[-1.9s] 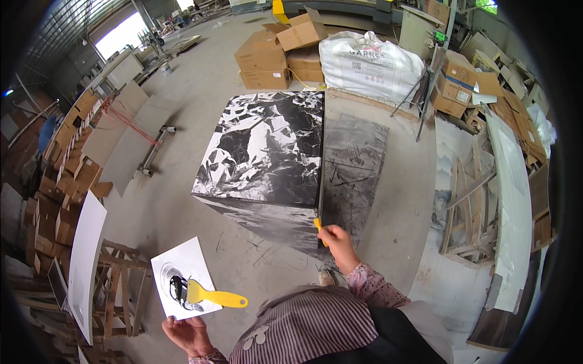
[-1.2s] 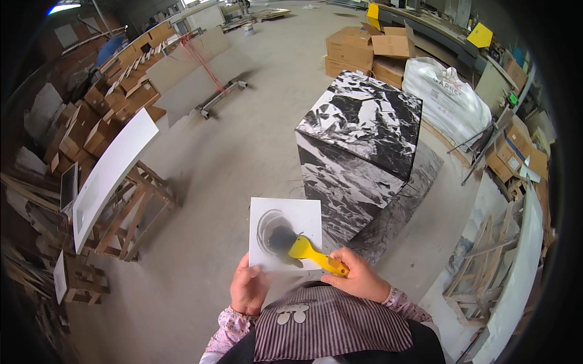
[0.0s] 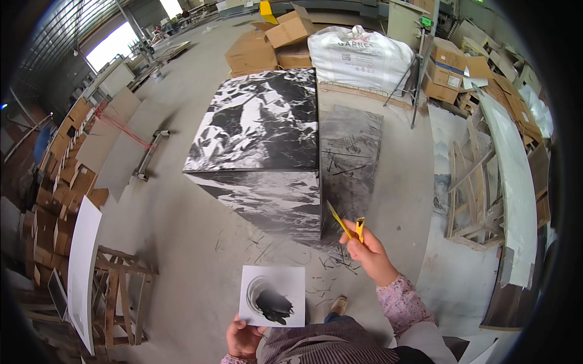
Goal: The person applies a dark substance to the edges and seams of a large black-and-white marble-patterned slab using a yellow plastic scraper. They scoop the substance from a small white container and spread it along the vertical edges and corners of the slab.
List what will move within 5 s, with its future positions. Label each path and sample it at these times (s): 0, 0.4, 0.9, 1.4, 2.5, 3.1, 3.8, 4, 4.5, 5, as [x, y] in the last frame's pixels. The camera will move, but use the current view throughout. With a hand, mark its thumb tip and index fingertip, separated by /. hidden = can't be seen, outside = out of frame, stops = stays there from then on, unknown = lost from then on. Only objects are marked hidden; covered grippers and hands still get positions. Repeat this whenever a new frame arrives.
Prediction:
white square palette with black paste: [272, 296] [297, 276] [296, 263] [294, 264] [293, 265] [297, 265] stops
wide yellow plastic scraper: [341, 223] [329, 198] [330, 203] [335, 176] [328, 166] [327, 189] [334, 209] [323, 244] [307, 267] [332, 228]
narrow yellow notched seam tool: [360, 229] [346, 209] [341, 212] [351, 188] [343, 173] [340, 196] [344, 217] [335, 234] [313, 276] [345, 228]
left hand: [241, 321]/[252, 304] [265, 290]/[272, 283] [272, 276]/[277, 269] [273, 277]/[278, 271] [271, 278]/[278, 268] [275, 277]/[281, 268] [273, 274]/[280, 262] [274, 274]/[280, 263] [281, 275]/[286, 263] [279, 275]/[285, 264]
right hand: [351, 241]/[344, 221] [332, 215]/[331, 196] [331, 215]/[333, 200] [336, 196]/[339, 177] [329, 181]/[333, 164] [329, 202]/[333, 187] [335, 219]/[338, 209] [330, 253]/[327, 242] [317, 276]/[311, 268] [336, 234]/[334, 227]

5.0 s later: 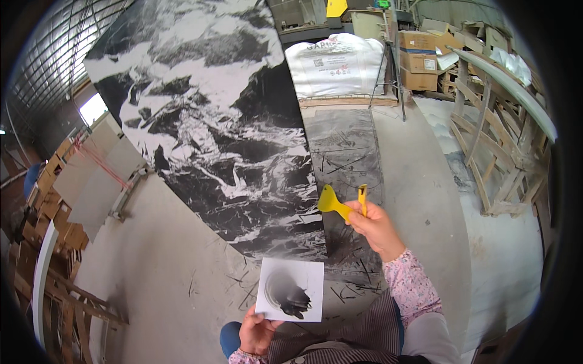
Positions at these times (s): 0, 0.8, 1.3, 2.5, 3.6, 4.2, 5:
white square palette with black paste: [291, 289] [289, 297] [287, 297] [276, 295] [269, 299] stops
wide yellow plastic scraper: [339, 207] [337, 207] [335, 223] [303, 300] [296, 305] stops
narrow yellow notched seam tool: [363, 199] [354, 205] [347, 218] [291, 22] [276, 1] outside [299, 114]
left hand: [260, 315]/[270, 297] [256, 320]/[266, 303] [253, 320]/[264, 304] [242, 317]/[254, 313] [239, 326]/[242, 316] stops
right hand: [349, 215]/[341, 205] [343, 210]/[340, 208] [340, 224]/[340, 224] [314, 57]/[307, 30] [295, 27]/[288, 3] [284, 20]/outside [313, 141]/[308, 117]

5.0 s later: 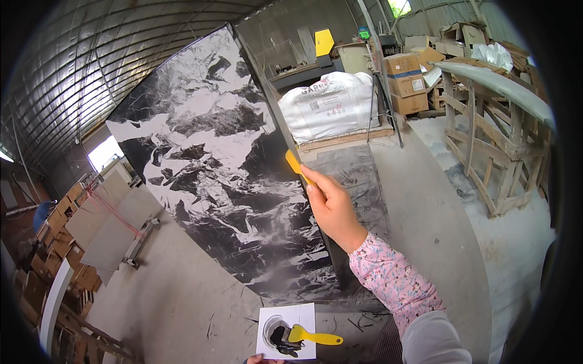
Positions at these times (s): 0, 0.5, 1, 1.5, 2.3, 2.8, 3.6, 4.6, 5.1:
white square palette with black paste: [286, 331] [288, 332] [289, 334] [289, 334] [298, 326] [303, 324] [290, 339] [288, 342] [285, 346]
wide yellow plastic scraper: [313, 337] [314, 337] [315, 339] [315, 342] [326, 330] [321, 327] [341, 277] [345, 297] [338, 296]
narrow yellow notched seam tool: [297, 167] [313, 210] [328, 246] [335, 268] [350, 329] [345, 322] [353, 279] [355, 299] [345, 301]
left hand: [258, 360]/[262, 351] [260, 359]/[266, 345] [259, 358]/[264, 348] [258, 357]/[268, 339] [271, 350]/[279, 335] [278, 350]/[285, 336] [265, 359]/[272, 346] [260, 363]/[266, 351] outside/[263, 354]
right hand: [311, 187]/[304, 168] [323, 225]/[318, 209] [334, 257]/[331, 245] [339, 275]/[337, 267] [343, 332]/[344, 327] [338, 328]/[334, 327] [344, 285]/[341, 284] [344, 305]/[342, 305] [334, 302]/[333, 303]

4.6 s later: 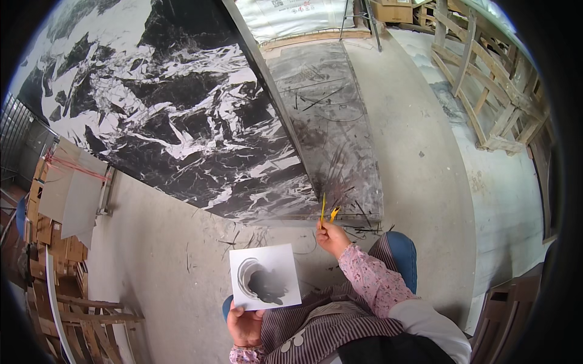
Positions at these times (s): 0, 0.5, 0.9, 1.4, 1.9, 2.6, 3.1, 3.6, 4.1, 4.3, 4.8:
white square palette with black paste: [265, 277] [263, 281] [265, 278] [271, 263] [262, 265] [264, 267] [265, 266] [265, 268] [263, 271] stops
wide yellow plastic scraper: [323, 210] [315, 209] [315, 206] [298, 262] [289, 273] [290, 274] [290, 274] [292, 275] [290, 278] stops
narrow yellow notched seam tool: [334, 214] [323, 215] [324, 212] [326, 257] [322, 189] [318, 187] [313, 181] [320, 200] [332, 205] [330, 205] [325, 198]
left hand: [239, 308]/[242, 290] [236, 313]/[240, 294] [238, 309]/[241, 290] [246, 296]/[251, 279] [239, 298]/[244, 279] [239, 299]/[245, 279] [239, 299]/[244, 278] [240, 299]/[246, 279] [238, 302]/[244, 281] [238, 304]/[243, 283] [238, 307]/[242, 285]
right hand: [322, 220]/[320, 221] [311, 217]/[310, 218] [311, 218]/[310, 218] [313, 267]/[308, 265] [331, 197]/[325, 200] [323, 192]/[322, 194] [321, 187]/[319, 190] [325, 204]/[326, 206] [338, 207]/[340, 208] [335, 205]/[338, 207] [328, 190]/[326, 197]

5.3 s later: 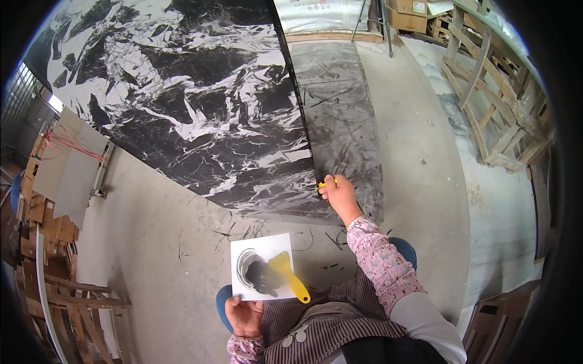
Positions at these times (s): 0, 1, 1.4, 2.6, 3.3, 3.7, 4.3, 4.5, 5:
white square palette with black paste: [262, 268] [295, 253] [297, 247] [285, 253] [249, 263] [242, 265] [238, 265] [238, 264] [242, 253]
wide yellow plastic scraper: [290, 277] [322, 263] [321, 257] [312, 264] [274, 280] [266, 283] [262, 283] [263, 280] [267, 264]
narrow yellow notched seam tool: [326, 184] [346, 217] [347, 213] [340, 189] [304, 109] [303, 83] [290, 12] outside outside
left hand: [236, 298]/[242, 277] [266, 282]/[270, 275] [264, 280]/[273, 266] [255, 284]/[263, 263] [215, 287]/[226, 272] [209, 286]/[218, 274] [205, 288]/[215, 273] [206, 288]/[216, 273] [214, 286]/[221, 270]
right hand: [328, 175]/[326, 184] [345, 227]/[341, 229] [350, 223]/[346, 222] [343, 202]/[343, 197] [305, 129]/[310, 118] [302, 105]/[308, 94] [295, 39]/[300, 26] [287, 9]/outside unknown

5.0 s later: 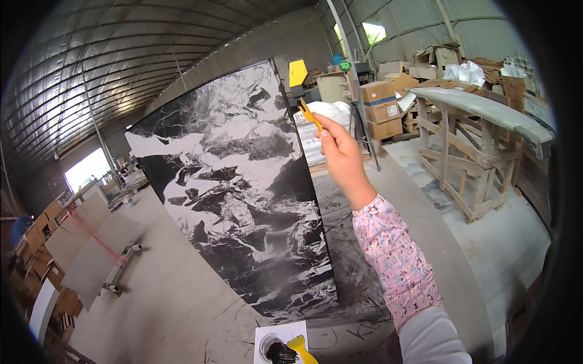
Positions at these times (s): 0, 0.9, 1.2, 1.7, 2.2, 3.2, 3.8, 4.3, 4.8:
narrow yellow notched seam tool: [311, 117] [294, 109] [282, 97] [287, 113] [295, 147] [282, 96] [291, 135] [304, 186] [313, 214]
left hand: outside/[262, 361] outside outside outside outside outside outside outside outside
right hand: [321, 131]/[317, 114] [309, 129]/[303, 110] [294, 117]/[289, 99] [301, 131]/[293, 113] [307, 166]/[301, 148] [295, 115]/[290, 96] [303, 154]/[296, 138] [315, 204]/[310, 188] [324, 228]/[319, 214]

